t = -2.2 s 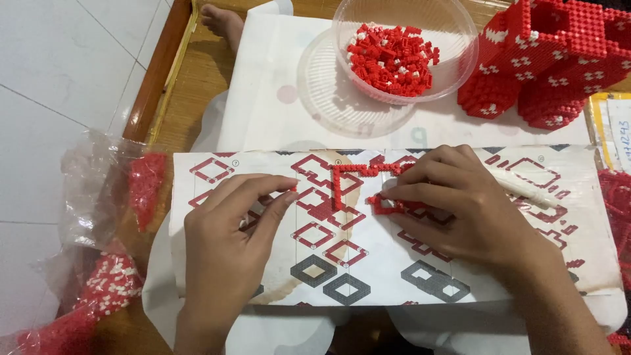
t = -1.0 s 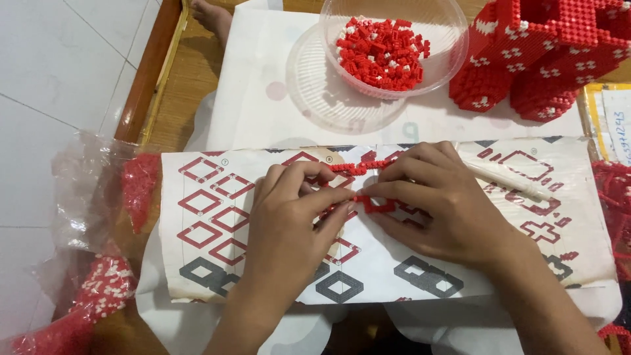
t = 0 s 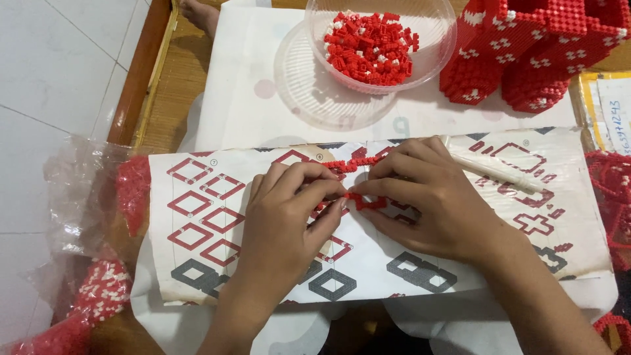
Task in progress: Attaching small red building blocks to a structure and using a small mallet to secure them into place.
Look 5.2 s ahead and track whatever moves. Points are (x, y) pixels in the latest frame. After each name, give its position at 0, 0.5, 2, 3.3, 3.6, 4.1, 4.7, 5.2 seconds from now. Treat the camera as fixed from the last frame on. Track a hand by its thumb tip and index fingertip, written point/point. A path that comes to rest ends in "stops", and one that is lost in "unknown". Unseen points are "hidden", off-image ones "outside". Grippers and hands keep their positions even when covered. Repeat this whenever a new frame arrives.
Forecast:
red building-block frame: (371, 181) (372, 181) (371, 182) (374, 182) (375, 167) stops
left hand: (342, 200)/(343, 194) (341, 199)/(344, 192) (336, 190)/(338, 197) (345, 197)/(346, 186) (335, 184)/(337, 156) (288, 37)/(295, 31) (276, 156)/(278, 129) (278, 161)/(278, 131)
right hand: (360, 208)/(352, 194) (360, 206)/(353, 194) (359, 207)/(352, 194) (363, 27)/(354, 19) (381, 37)/(372, 29) (390, 34)/(384, 35) (386, 33)/(381, 26) (391, 26)/(388, 28)

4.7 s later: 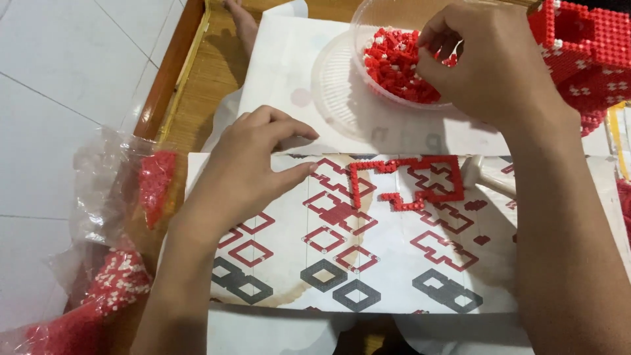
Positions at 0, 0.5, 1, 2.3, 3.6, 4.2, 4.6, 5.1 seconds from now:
left hand: (312, 165)/(315, 138) (313, 170)/(313, 141) (315, 171)/(312, 142) (312, 165)/(313, 142) (310, 170)/(311, 144) (309, 170)/(312, 143) (306, 172)/(312, 144) (369, 217)/(367, 195)
right hand: (428, 53)/(424, 46) (434, 47)/(429, 48) (433, 52)/(425, 49) (437, 44)/(429, 44) (438, 54)/(427, 47) (431, 54)/(418, 48) (434, 42)/(429, 40) (383, 216)/(385, 207)

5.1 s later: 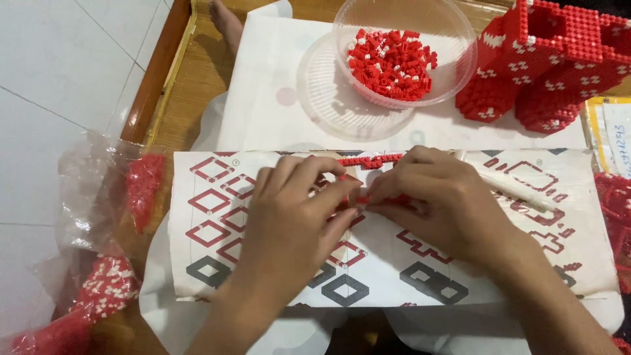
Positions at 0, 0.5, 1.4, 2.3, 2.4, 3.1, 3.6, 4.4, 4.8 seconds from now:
red building-block frame: (388, 178) (389, 181) (388, 185) (388, 215) (385, 214) (384, 217) (383, 218) (375, 223) (377, 223)
small red block: (362, 199) (364, 200) (371, 195) (356, 200) (355, 201) (335, 222) (338, 216) (344, 206) (346, 206)
left hand: (355, 210)/(353, 188) (362, 203)/(364, 192) (356, 198)/(367, 192) (349, 211)/(356, 186) (348, 213)/(356, 188) (341, 236)/(332, 212) (333, 228)/(348, 212) (344, 219)/(344, 216) (346, 220)/(346, 218)
right hand: (369, 209)/(370, 200) (393, 212)/(386, 178) (382, 208)/(377, 195) (384, 216)/(371, 193) (375, 220)/(364, 200) (374, 221)/(363, 204) (372, 220)/(363, 205) (365, 224)/(354, 206) (364, 224)/(355, 206)

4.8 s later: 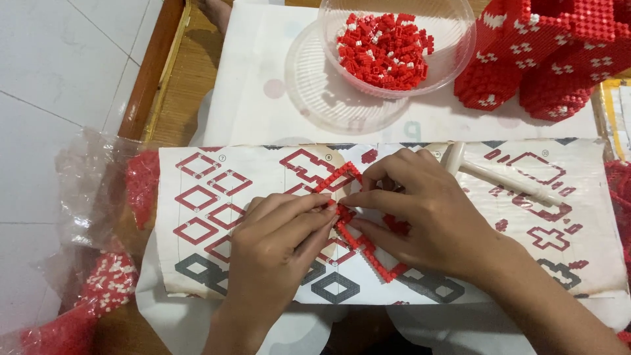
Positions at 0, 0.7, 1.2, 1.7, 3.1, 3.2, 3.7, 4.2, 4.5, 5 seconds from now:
left hand: (333, 217)/(332, 216) (334, 218)/(335, 215) (333, 213)/(337, 214) (330, 222)/(337, 209) (334, 214)/(336, 209) (335, 215)/(337, 208) (336, 215)/(336, 208) (336, 213)/(336, 208) stops
right hand: (352, 221)/(343, 203) (353, 218)/(348, 213) (353, 218)/(347, 214) (351, 220)/(348, 214) (352, 222)/(341, 202) (352, 221)/(340, 203) (353, 220)/(341, 204) (351, 221)/(341, 204) (351, 218)/(342, 210) (353, 219)/(354, 211)

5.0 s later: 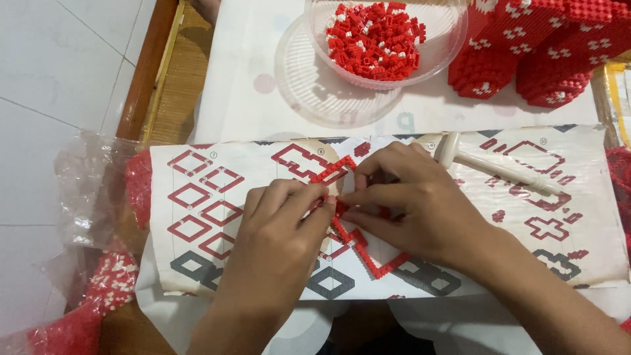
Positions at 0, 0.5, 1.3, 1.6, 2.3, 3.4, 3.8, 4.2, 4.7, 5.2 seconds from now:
red building-block frame: (362, 215) (370, 197) (377, 187) (379, 187) (371, 186) (361, 189) (357, 182) stops
left hand: (320, 220)/(332, 200) (314, 226)/(330, 193) (337, 57)/(353, 49) (360, 30)/(364, 40) (356, 74)/(365, 60) (313, 199)/(320, 179) (314, 203)/(320, 188) (312, 201)/(322, 189) (316, 202)/(320, 193) (314, 200)/(321, 194)
right hand: (346, 214)/(347, 206) (368, 204)/(351, 198) (379, 186)/(359, 183) (381, 183)/(359, 179) (400, 13)/(391, 7) (332, 209)/(328, 199) (332, 222)/(330, 213) (339, 222)/(336, 217) (332, 209)/(332, 212) (333, 228)/(322, 215)

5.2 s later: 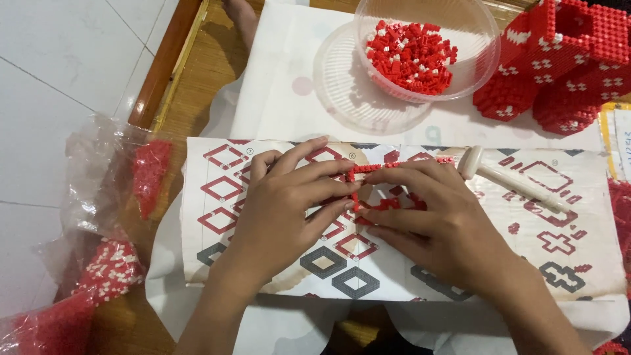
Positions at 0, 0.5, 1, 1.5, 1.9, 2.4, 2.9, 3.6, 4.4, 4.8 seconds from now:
small red block: (363, 221) (359, 208) hidden hidden hidden hidden hidden hidden hidden hidden
left hand: (352, 200)/(357, 195) (354, 202)/(357, 197) (351, 202)/(357, 197) (349, 202)/(354, 197) (350, 202)/(356, 195) (350, 201)/(356, 194) (351, 201)/(356, 196) (358, 214)/(364, 198) (360, 207)/(369, 200) (356, 221)/(366, 204)
right hand: (368, 227)/(359, 214) (368, 209)/(364, 204) (366, 208)/(364, 201) (366, 205)/(366, 203) (369, 205)/(364, 200) (367, 209)/(363, 202) (367, 206)/(365, 204) (384, 207)/(380, 200) stops

